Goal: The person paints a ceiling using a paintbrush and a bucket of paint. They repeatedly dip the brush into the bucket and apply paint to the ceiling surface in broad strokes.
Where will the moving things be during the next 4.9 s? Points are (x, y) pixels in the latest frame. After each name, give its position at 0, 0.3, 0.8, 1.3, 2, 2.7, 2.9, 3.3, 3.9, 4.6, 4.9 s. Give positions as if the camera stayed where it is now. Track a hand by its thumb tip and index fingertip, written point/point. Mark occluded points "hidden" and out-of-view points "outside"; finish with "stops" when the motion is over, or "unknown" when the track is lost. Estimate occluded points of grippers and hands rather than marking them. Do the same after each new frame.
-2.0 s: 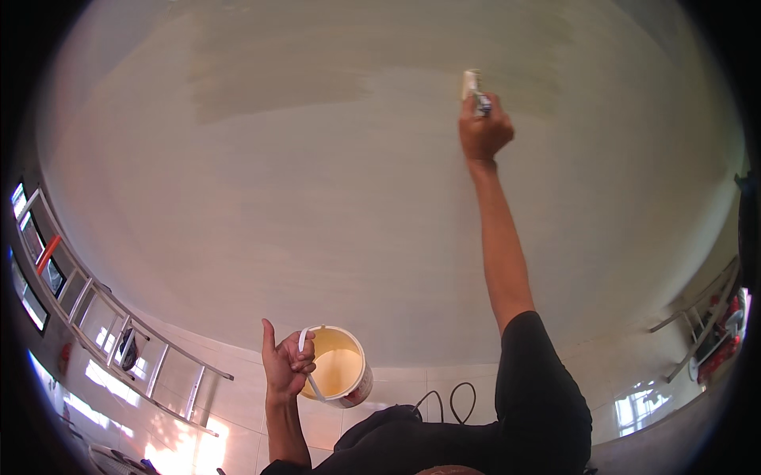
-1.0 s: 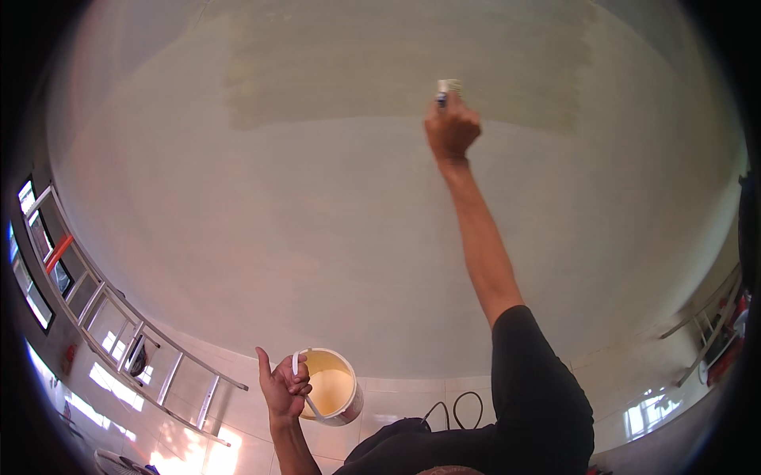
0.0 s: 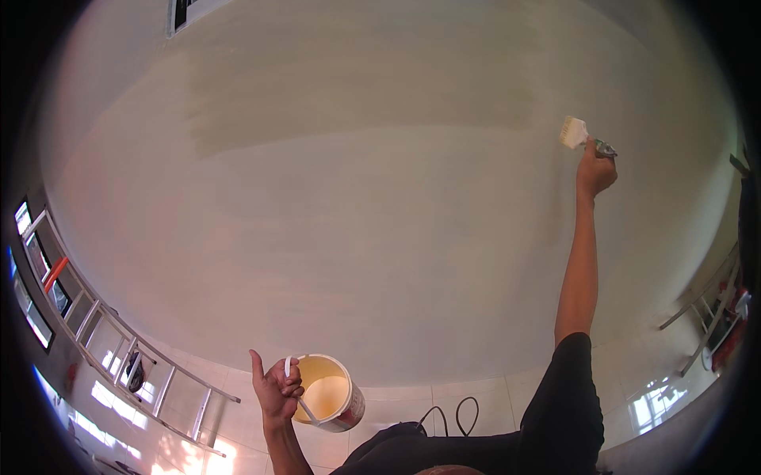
paintbrush with green handle: (585, 138) (525, 185) (364, 352) (329, 382) (331, 380) (333, 368) (332, 383) (333, 367) (329, 389) (335, 385) (336, 377)
white paint bucket: (327, 393) (322, 397) (315, 396) (308, 402) (309, 400) (311, 396) (310, 396) (319, 395) (321, 401) (313, 397) (312, 393)
left hand: (247, 350)/(294, 363) (252, 349)/(303, 362) (254, 339)/(308, 362) (251, 332)/(310, 361) (256, 333)/(311, 364) (253, 332)/(309, 363) (255, 332)/(310, 362) (257, 337)/(313, 363) stops
right hand: (590, 139)/(593, 146) (549, 189)/(545, 187) (378, 346)/(379, 344) (333, 391)/(334, 381) (332, 387)/(334, 380) (339, 375)/(338, 367) (334, 385)/(340, 377) (337, 374)/(336, 365) (327, 390)/(331, 382) (338, 391)/(343, 382) (337, 381)/(340, 372)

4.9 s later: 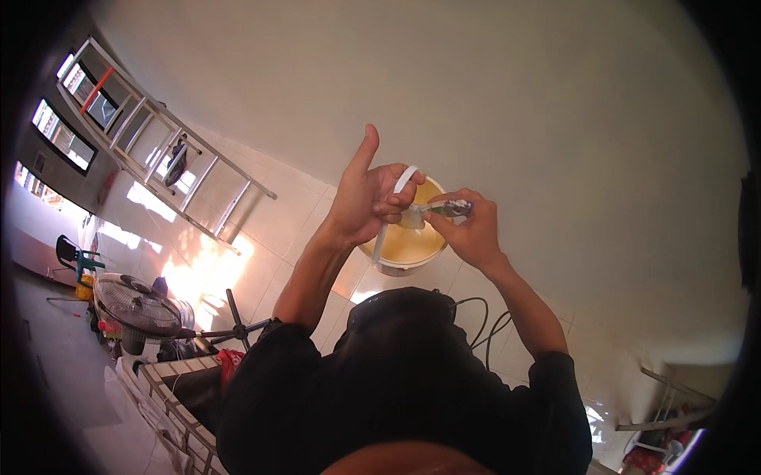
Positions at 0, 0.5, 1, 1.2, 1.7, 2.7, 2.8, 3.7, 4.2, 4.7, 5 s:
paintbrush with green handle: (428, 211) (414, 221) (433, 195) (426, 205) (432, 193) (390, 188) (388, 188) (371, 176) (360, 143) (322, 157) (342, 139)
white paint bucket: (403, 226) (401, 236) (402, 237) (400, 239) (396, 236) (350, 208) (347, 206) (346, 179) (312, 149) (289, 143) (295, 146)
left hand: (361, 127)/(420, 186) (362, 132)/(421, 185) (365, 134)/(423, 187) (363, 134)/(421, 185) (363, 131)/(419, 185) (309, 114)/(371, 160) (307, 112)/(369, 157) (312, 95)/(364, 137) (302, 79)/(339, 122) (286, 76)/(318, 117) (280, 78)/(316, 116)
right hand: (428, 217)/(436, 207) (417, 222)/(424, 215) (428, 203)/(434, 193) (424, 210)/(432, 200) (427, 203)/(434, 194) (390, 189)/(399, 180) (390, 191)/(399, 183) (373, 178)/(380, 172) (356, 147)/(361, 137) (319, 155)/(327, 156) (343, 148)/(348, 139)

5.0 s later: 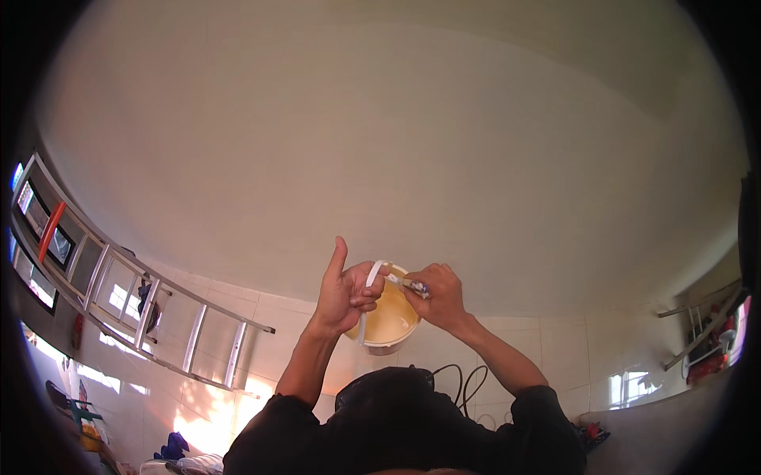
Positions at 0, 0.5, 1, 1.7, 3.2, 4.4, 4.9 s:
paintbrush with green handle: (402, 283) (402, 309) (413, 283) (417, 282) (349, 30) (418, 8) (643, 116)
white paint bucket: (383, 311) (403, 313) (408, 312) (395, 312) (344, 299) (350, 304) (356, 302)
left hand: (333, 238)/(390, 275) (342, 237)/(402, 272) (345, 240)/(407, 274) (329, 234)/(390, 268) (266, 236)/(325, 262) (267, 225)/(330, 259) (268, 237)/(327, 268)
right hand: (406, 290)/(409, 282) (402, 310)/(404, 304) (418, 292)/(421, 283) (423, 286)/(426, 278) (348, 39)/(355, 40) (423, 7)/(433, 17) (644, 113)/(644, 123)

